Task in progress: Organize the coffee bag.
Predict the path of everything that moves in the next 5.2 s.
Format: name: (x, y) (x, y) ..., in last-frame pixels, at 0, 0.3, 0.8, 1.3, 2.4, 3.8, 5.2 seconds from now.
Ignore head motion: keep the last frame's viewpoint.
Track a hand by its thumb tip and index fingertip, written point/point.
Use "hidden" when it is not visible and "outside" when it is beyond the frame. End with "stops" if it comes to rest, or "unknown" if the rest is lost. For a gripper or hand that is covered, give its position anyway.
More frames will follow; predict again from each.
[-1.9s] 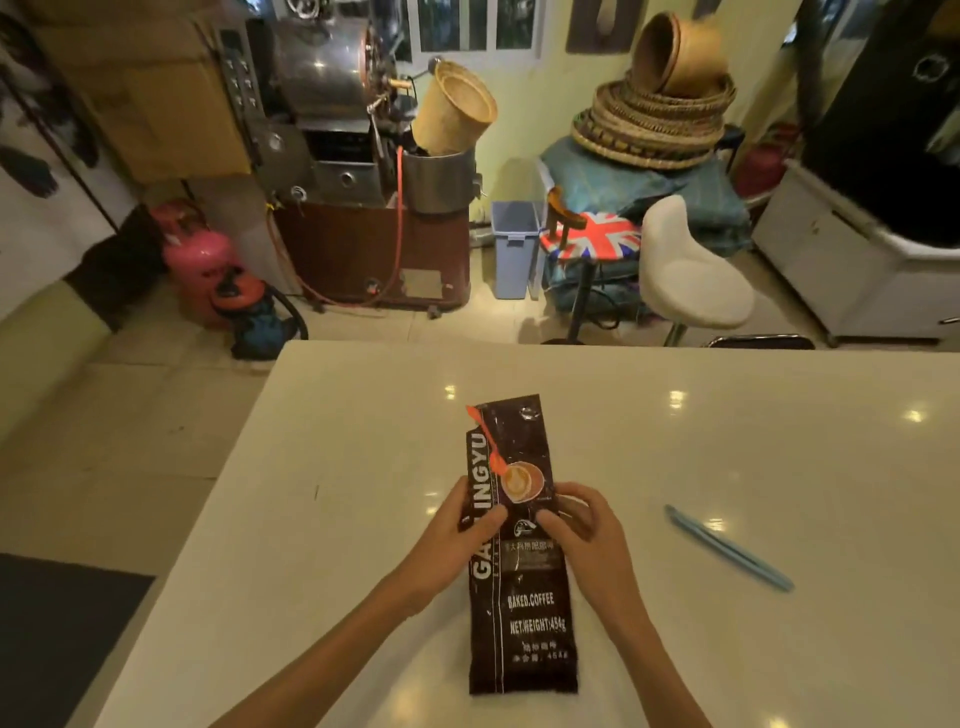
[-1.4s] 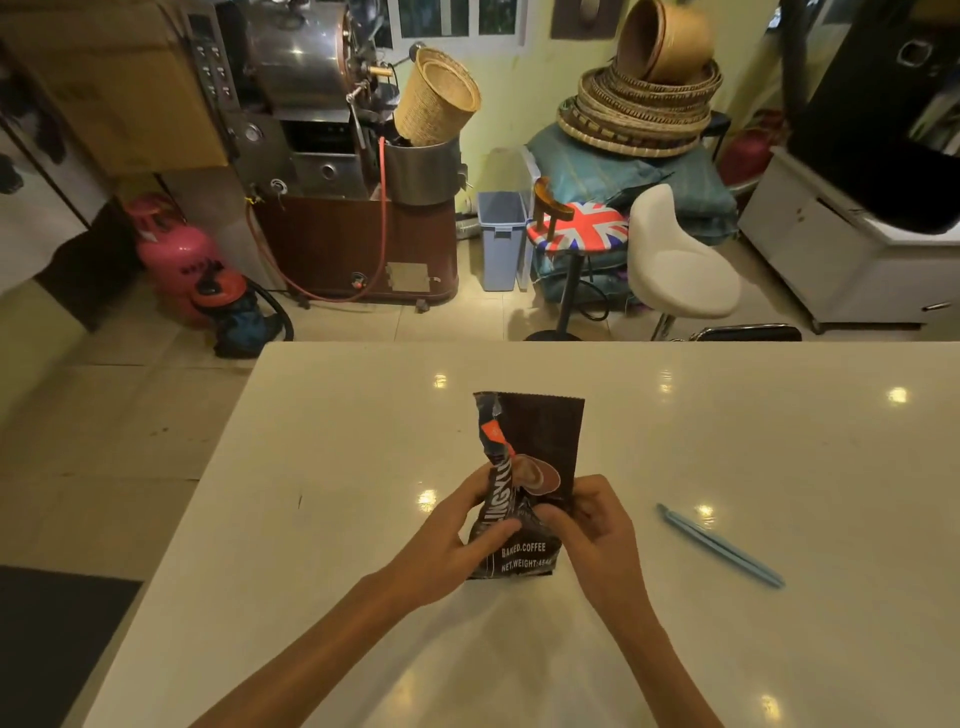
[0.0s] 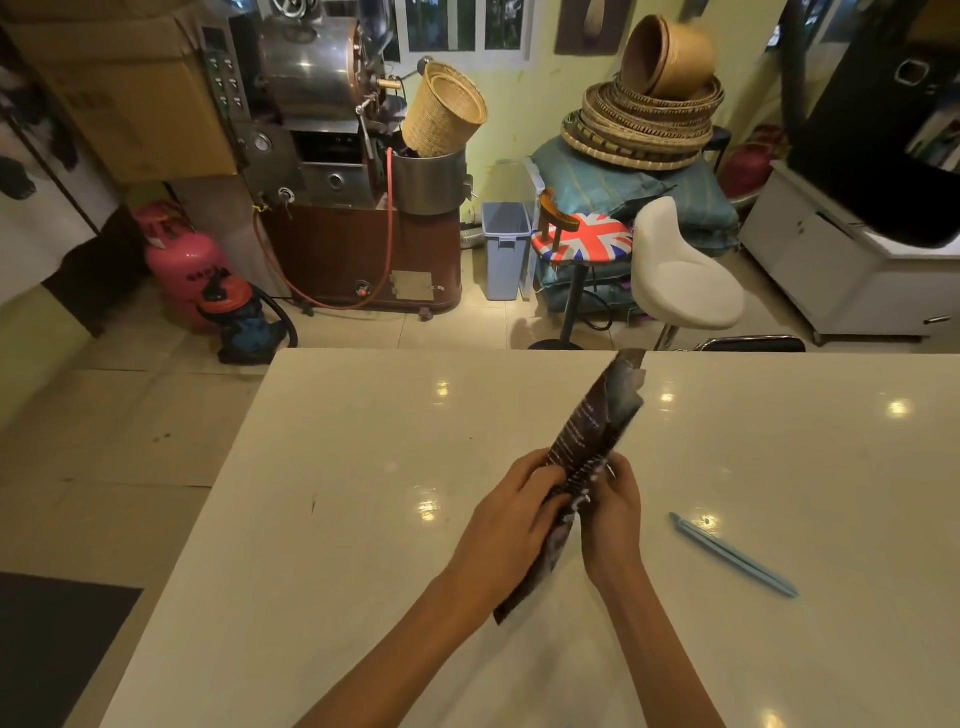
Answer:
dark brown coffee bag: (570, 480) (554, 468) (551, 476) (520, 454) (528, 441) (513, 450) (518, 442)
left hand: (564, 492)/(568, 467) (507, 460)/(513, 455) (535, 454)/(531, 427) (497, 406)/(513, 413) (512, 429)/(466, 387) (477, 453)/(483, 455) (492, 431)/(487, 430)
right hand: (592, 463)/(583, 450) (594, 451)/(584, 445) (589, 456)/(582, 453) (552, 463)/(553, 446) (559, 497)/(565, 489) (543, 472)/(540, 471) (552, 443)/(551, 451)

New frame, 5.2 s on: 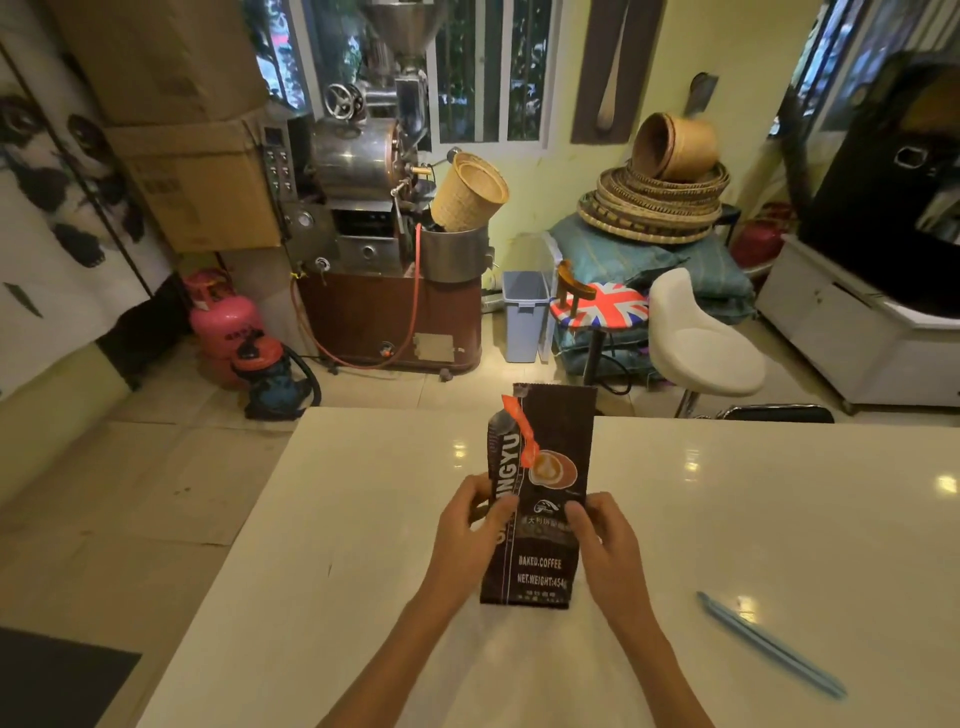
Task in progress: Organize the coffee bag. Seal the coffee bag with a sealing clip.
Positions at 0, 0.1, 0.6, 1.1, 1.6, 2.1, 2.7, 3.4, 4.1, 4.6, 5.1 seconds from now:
dark brown coffee bag: (537, 506) (539, 506) (547, 504) (543, 529) (560, 529) (564, 506) (547, 497) (545, 594) (547, 586) (548, 585) (550, 594)
light blue sealing clip: (770, 644) (770, 644) (770, 644) (770, 644) (770, 644) (770, 644) (770, 644) (789, 656) (591, 573) (574, 567) (582, 570)
left hand: (511, 494)/(507, 492) (501, 486)/(493, 506) (513, 493)/(497, 462) (507, 468)/(515, 465) (541, 445)/(542, 454) (526, 448)/(541, 466) (504, 445)/(516, 458) (505, 541)/(516, 564) (516, 542)/(534, 546) (514, 530)/(530, 548) (515, 531)/(529, 552)
right hand: (571, 508)/(570, 516) (577, 509)/(581, 527) (574, 492)/(596, 470) (583, 480)/(577, 467) (584, 454)/(589, 448) (624, 418)/(587, 442) (587, 456)/(566, 467) (693, 579)/(686, 580) (583, 592)/(578, 565) (570, 579)/(563, 550) (590, 575)/(580, 552)

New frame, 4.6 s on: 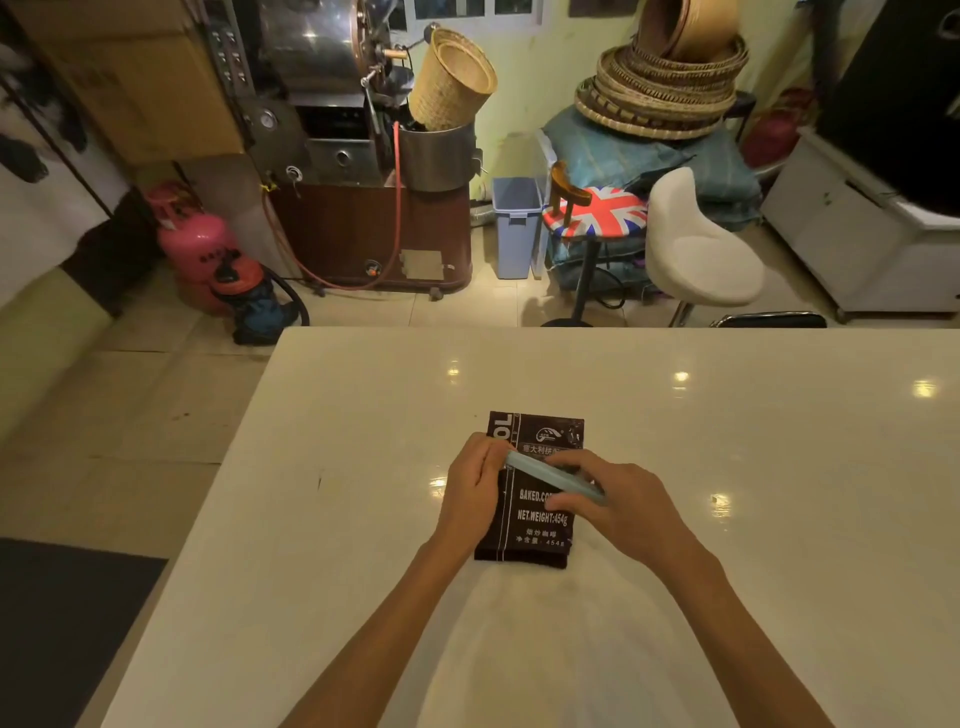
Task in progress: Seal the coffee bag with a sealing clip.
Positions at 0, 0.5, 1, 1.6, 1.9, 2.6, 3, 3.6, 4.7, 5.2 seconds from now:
dark brown coffee bag: (531, 492) (532, 500) (524, 488) (541, 504) (542, 504) (538, 502) (536, 503) (535, 501) (536, 472) (524, 453)
light blue sealing clip: (555, 476) (564, 478) (644, 459) (556, 448) (547, 441) (537, 436) (537, 434) (528, 433) (528, 407) (522, 391)
left hand: (498, 443)/(513, 459) (498, 444)/(512, 463) (500, 447)/(512, 447) (514, 464)/(494, 457) (518, 461)/(500, 455) (511, 462)/(495, 455) (502, 441)/(476, 421) (503, 429)/(506, 426) (500, 425)/(509, 427) (488, 440)/(496, 443)
right hand: (551, 486)/(545, 460) (571, 482)/(562, 461) (654, 480)/(656, 472) (572, 448)/(595, 435) (560, 443)/(584, 426) (550, 438)/(572, 421) (551, 437)/(568, 419) (544, 437)/(560, 415) (553, 435)/(550, 443) (541, 445)/(540, 447)

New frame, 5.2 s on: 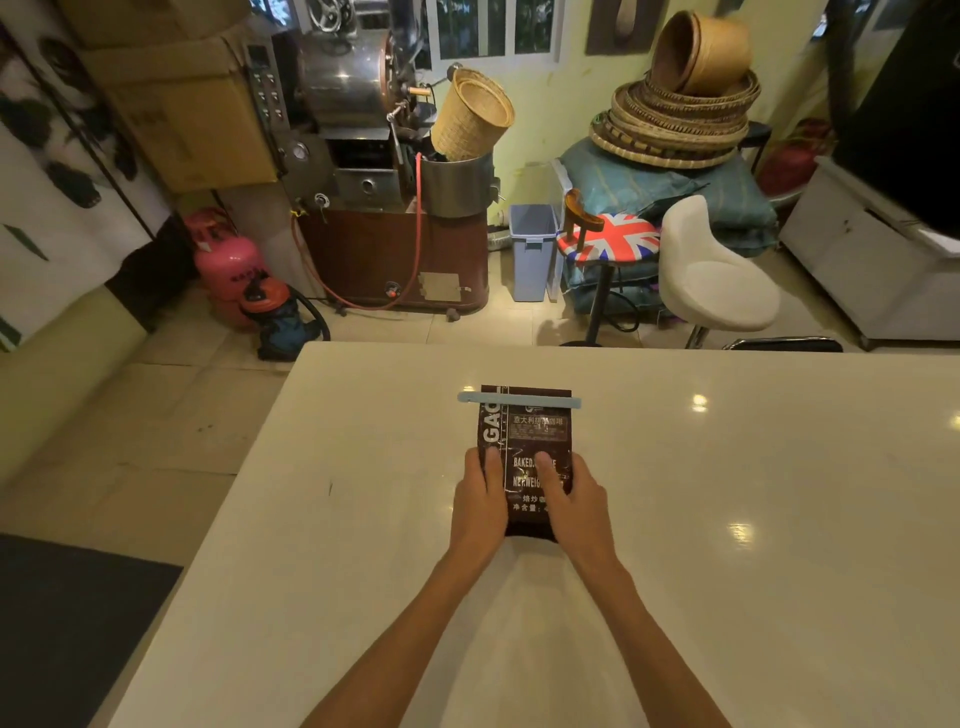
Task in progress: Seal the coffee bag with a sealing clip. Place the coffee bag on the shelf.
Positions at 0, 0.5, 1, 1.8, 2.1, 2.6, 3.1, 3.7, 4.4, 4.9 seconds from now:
dark brown coffee bag: (525, 462) (532, 496) (536, 503) hidden hidden hidden hidden hidden hidden hidden
light blue sealing clip: (519, 399) (529, 462) (528, 441) hidden hidden hidden hidden hidden hidden hidden
left hand: (490, 448)/(498, 453) (513, 487)/(489, 449) (515, 485)/(508, 477) unknown
right hand: (541, 455)/(541, 458) (556, 489)/(561, 452) (558, 507)/(558, 487) unknown

